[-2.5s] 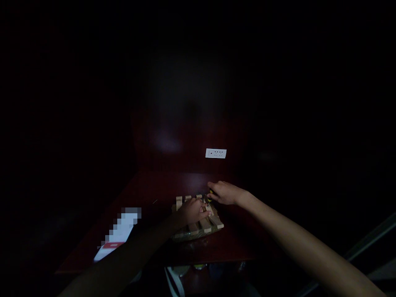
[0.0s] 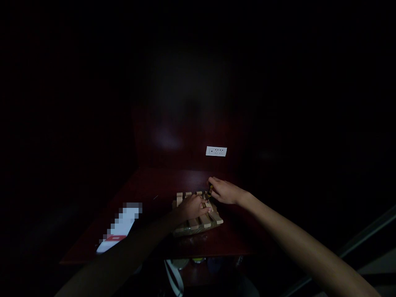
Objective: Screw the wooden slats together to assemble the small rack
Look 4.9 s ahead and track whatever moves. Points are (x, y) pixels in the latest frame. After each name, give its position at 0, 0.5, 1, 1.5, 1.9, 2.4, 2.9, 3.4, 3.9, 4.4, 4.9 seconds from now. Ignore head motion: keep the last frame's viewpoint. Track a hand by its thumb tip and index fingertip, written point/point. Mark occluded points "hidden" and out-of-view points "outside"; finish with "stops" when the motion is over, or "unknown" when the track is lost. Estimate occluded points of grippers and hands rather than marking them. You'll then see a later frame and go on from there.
right hand: (212, 191)/(209, 187) (213, 185)/(208, 177) (214, 188)/(209, 181) (212, 190)/(207, 183) stops

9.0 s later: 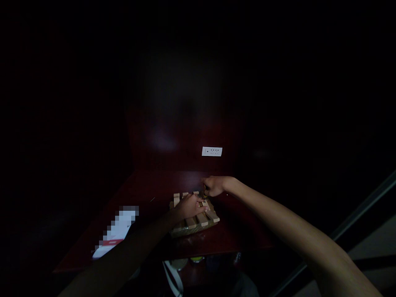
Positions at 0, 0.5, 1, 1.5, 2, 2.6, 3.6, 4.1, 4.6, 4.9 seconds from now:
right hand: (206, 194)/(204, 189) (205, 193)/(204, 186) (203, 191)/(203, 186) (205, 192)/(204, 186) (202, 190)/(203, 185) stops

